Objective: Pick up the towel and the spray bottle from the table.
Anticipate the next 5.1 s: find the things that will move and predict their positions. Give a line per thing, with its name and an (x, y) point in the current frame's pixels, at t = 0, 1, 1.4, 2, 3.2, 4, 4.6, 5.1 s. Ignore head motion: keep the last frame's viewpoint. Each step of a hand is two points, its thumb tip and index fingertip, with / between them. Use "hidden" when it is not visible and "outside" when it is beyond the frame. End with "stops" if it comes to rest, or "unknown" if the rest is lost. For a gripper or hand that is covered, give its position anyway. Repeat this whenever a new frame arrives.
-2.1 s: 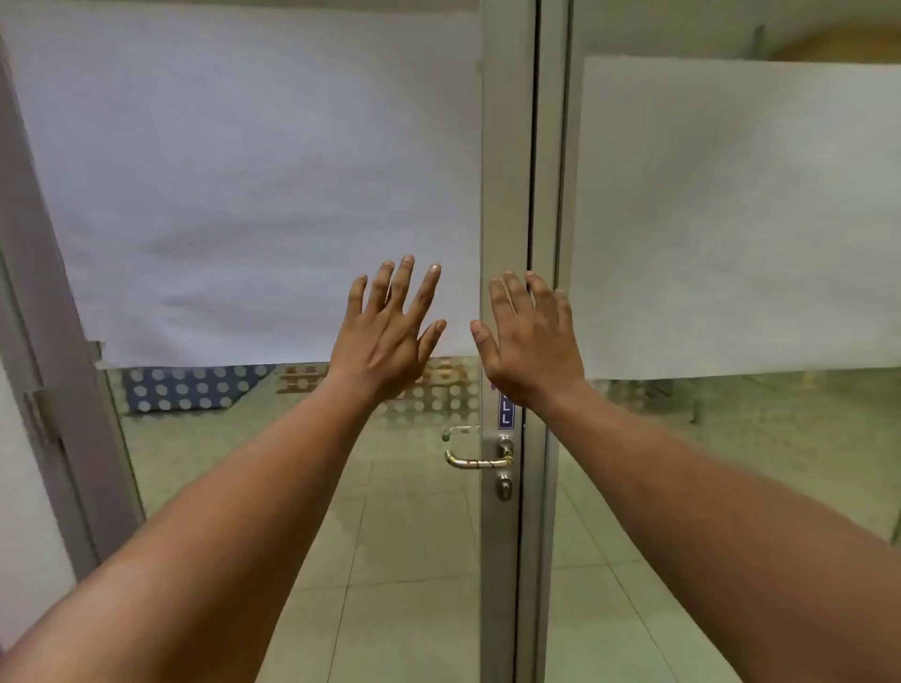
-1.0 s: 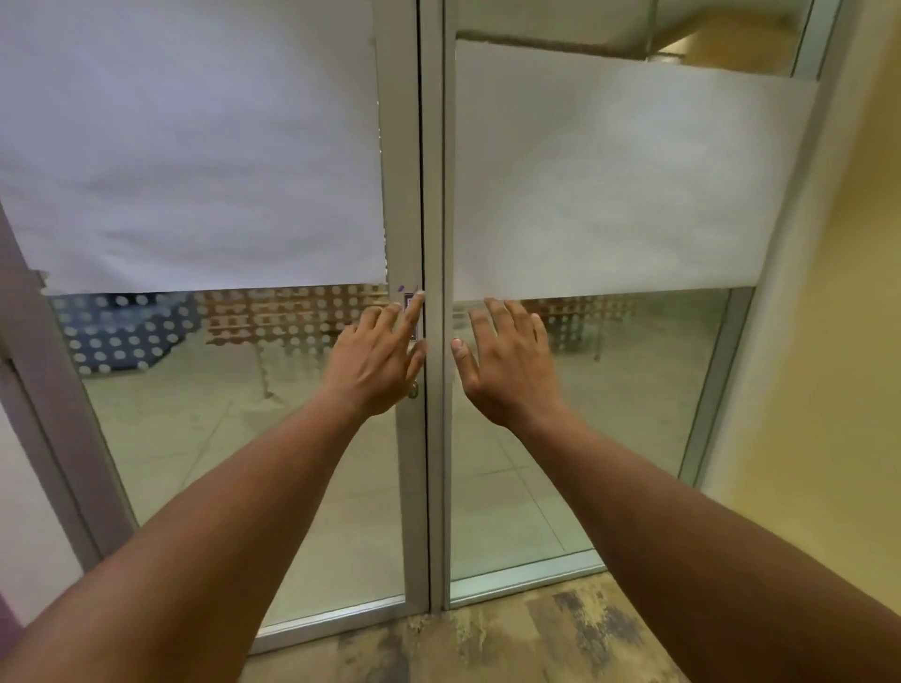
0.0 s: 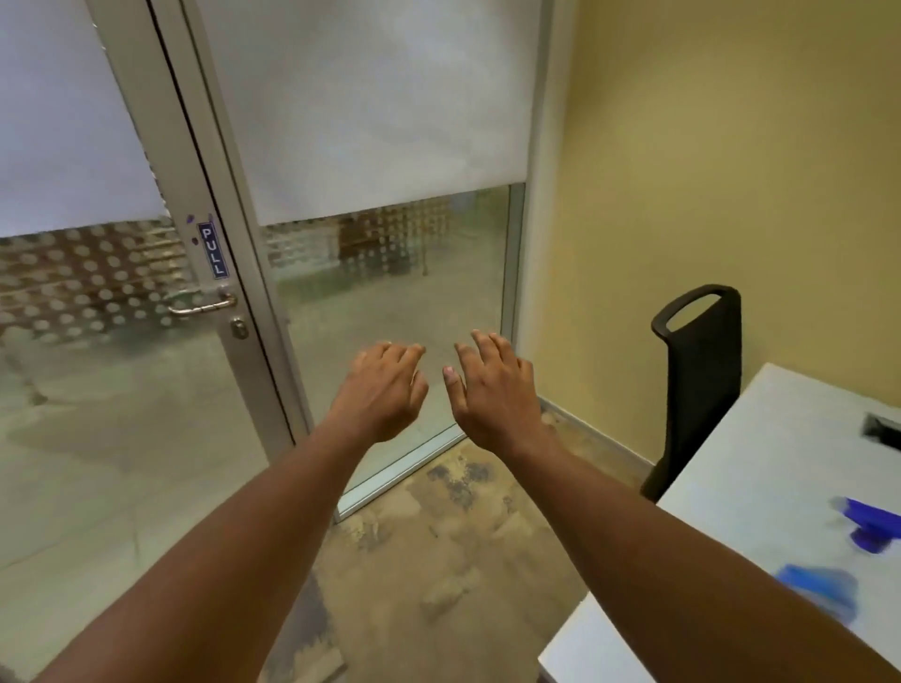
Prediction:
orange towel with black trim: hidden hidden (795, 651) (795, 651) (786, 672) (804, 650) (809, 579) (773, 531)
left hand: (422, 372)/(417, 345) (669, 479)/(665, 449) (743, 526)/(737, 501) (783, 586)/(779, 577) (820, 666)/(786, 649) (811, 638)/(782, 617) (800, 570)/(785, 558) (786, 551)/(754, 509)
right hand: (450, 367)/(461, 349) (691, 470)/(703, 458) (772, 514)/(790, 496) (804, 579)/(837, 575) (802, 629)/(802, 631) (825, 623)/(814, 633) (838, 573)/(822, 589) (792, 539)/(794, 546)

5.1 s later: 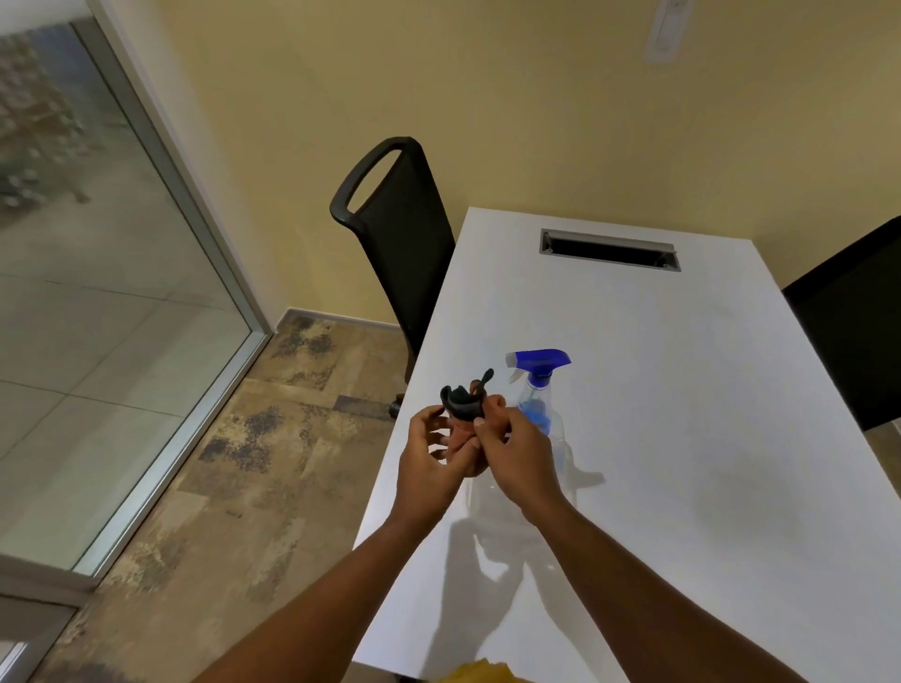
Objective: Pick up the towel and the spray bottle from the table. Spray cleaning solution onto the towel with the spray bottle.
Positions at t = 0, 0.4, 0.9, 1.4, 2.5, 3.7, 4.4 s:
orange towel with black trim: (465, 420) (451, 423) (447, 436) (465, 439) (458, 410) (473, 380) (473, 385)
blue spray bottle: (535, 401) (535, 401) (535, 401) (535, 401) (535, 401) (575, 441) (590, 458)
left hand: (479, 433)/(447, 404) (427, 420)/(425, 419) (399, 404)/(412, 395) (431, 387)/(454, 392) (443, 378)/(444, 383) (444, 342)/(459, 351) (436, 345)/(459, 358)
right hand: (483, 413)/(490, 412) (485, 406)/(487, 404) (479, 478)/(476, 461) (485, 416)/(476, 425) (537, 400)/(559, 376) (534, 361)/(533, 362) (522, 378)/(535, 387)

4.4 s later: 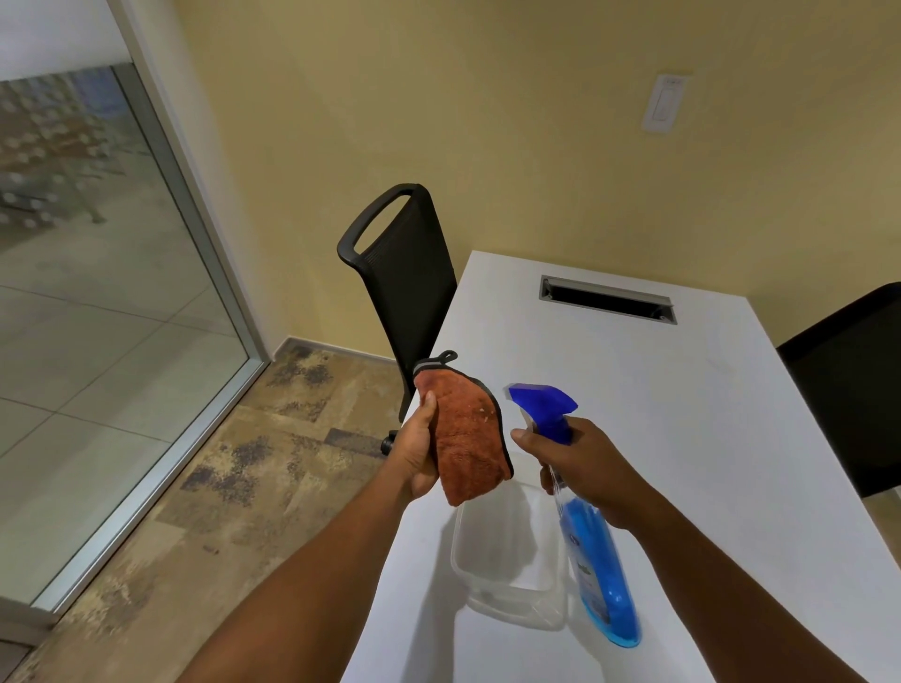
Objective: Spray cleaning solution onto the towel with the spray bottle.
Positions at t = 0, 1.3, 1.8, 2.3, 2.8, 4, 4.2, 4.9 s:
orange towel with black trim: (466, 434) (465, 433) (464, 438) (462, 431) (466, 433) (467, 444) (458, 444) (442, 437)
blue spray bottle: (581, 521) (621, 564) (594, 518) (589, 543) (600, 572) (570, 515) (551, 484) (526, 461)
left hand: (432, 391)/(454, 404) (429, 392)/(452, 402) (427, 396)/(450, 407) (426, 390)/(451, 404) (434, 393)/(458, 407) (437, 399)/(455, 415) (428, 399)/(445, 415) (409, 397)/(430, 410)
right hand: (515, 432)/(528, 441) (550, 481)/(560, 478) (527, 427)/(537, 431) (508, 456)/(518, 459) (511, 484)/(525, 480) (536, 405)/(545, 404) (532, 403)/(539, 398) (524, 439)/(525, 410)

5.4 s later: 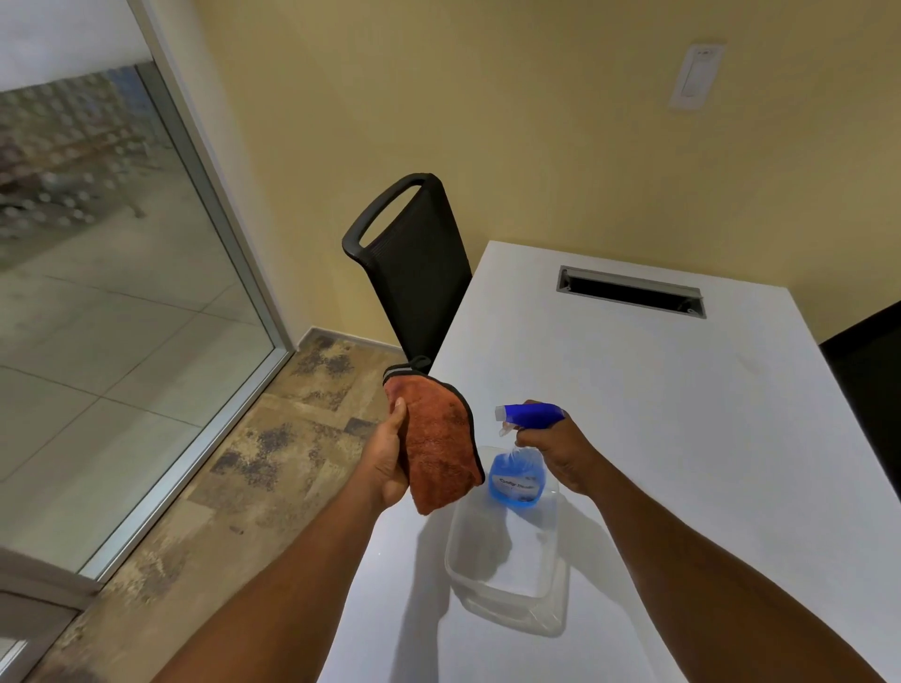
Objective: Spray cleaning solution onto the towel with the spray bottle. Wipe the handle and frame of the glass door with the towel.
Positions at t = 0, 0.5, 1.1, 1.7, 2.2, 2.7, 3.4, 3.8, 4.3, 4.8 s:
orange towel with black trim: (438, 441) (451, 440) (440, 468) (350, 528) outside outside outside outside outside outside
left hand: (404, 399)/(422, 412) (416, 397)/(433, 410) (399, 428)/(418, 437) (317, 487)/(344, 486) (35, 647)/(75, 633) outside outside outside outside outside
right hand: (513, 444)/(520, 413) (511, 440)/(519, 420) (514, 499)/(512, 478) (366, 477)/(353, 490) (65, 646)/(104, 605) outside outside outside outside outside

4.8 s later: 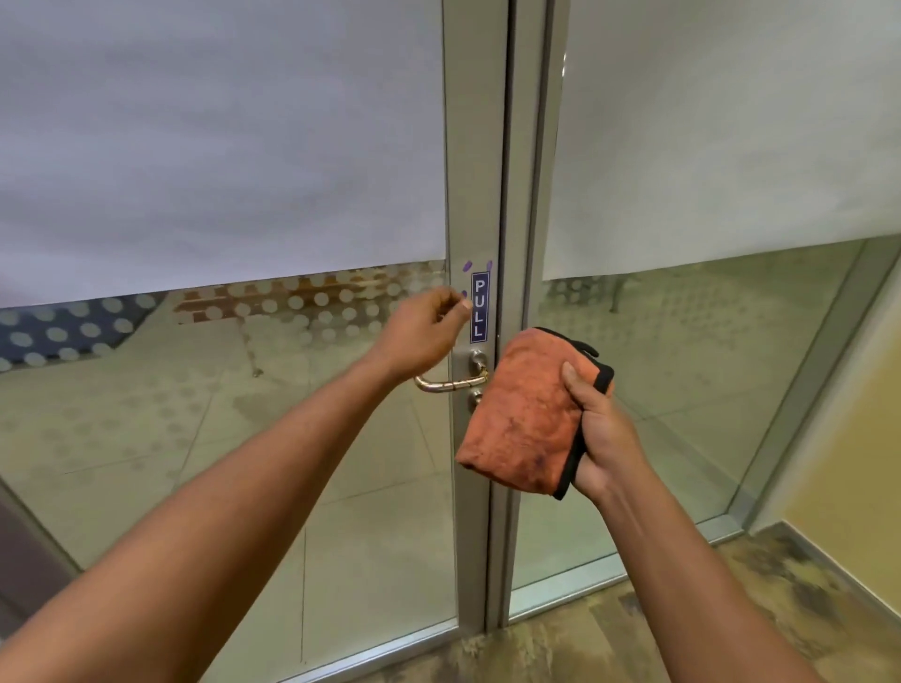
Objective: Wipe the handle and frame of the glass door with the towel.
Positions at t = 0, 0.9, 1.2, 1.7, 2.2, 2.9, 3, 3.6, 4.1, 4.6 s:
orange towel with black trim: (532, 413) (526, 327) (516, 322) (491, 310) (500, 311) (478, 304) (478, 308) (493, 315) (476, 314) (467, 307)
left hand: (467, 298)/(469, 314) (468, 234)/(484, 195) (457, 235)/(484, 193) (445, 243)/(471, 196) stops
right hand: (555, 368)/(549, 368) (539, 298)/(535, 292) (532, 296)/(531, 290) (500, 277)/(497, 283) (506, 292)/(504, 290) (487, 285)/(483, 265) (491, 290)/(484, 269) (499, 288)/(493, 276) (488, 289)/(478, 267) (481, 283)/(470, 262)

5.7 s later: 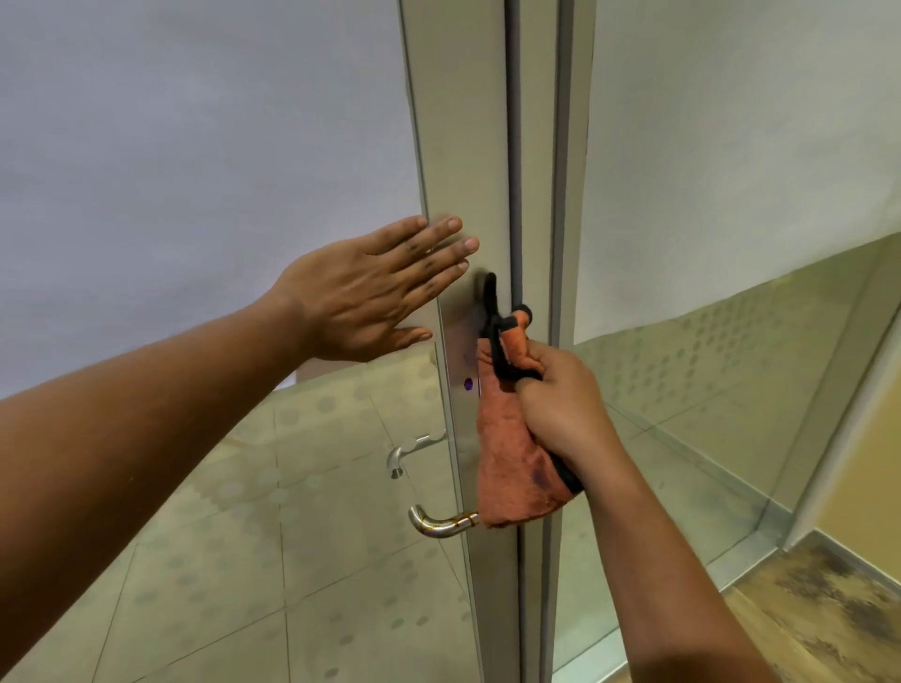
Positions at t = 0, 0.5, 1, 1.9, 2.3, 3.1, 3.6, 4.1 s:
orange towel with black trim: (511, 430) (479, 392) (454, 477) (447, 441) (451, 458) (464, 421) (519, 368) (481, 358)
right hand: (519, 379)/(488, 357) (488, 394)/(473, 362) (476, 429)/(463, 417) (468, 412)/(464, 389) (468, 423)/(466, 396) (468, 393)/(466, 371) (538, 345)/(548, 311) (488, 372)/(502, 328)

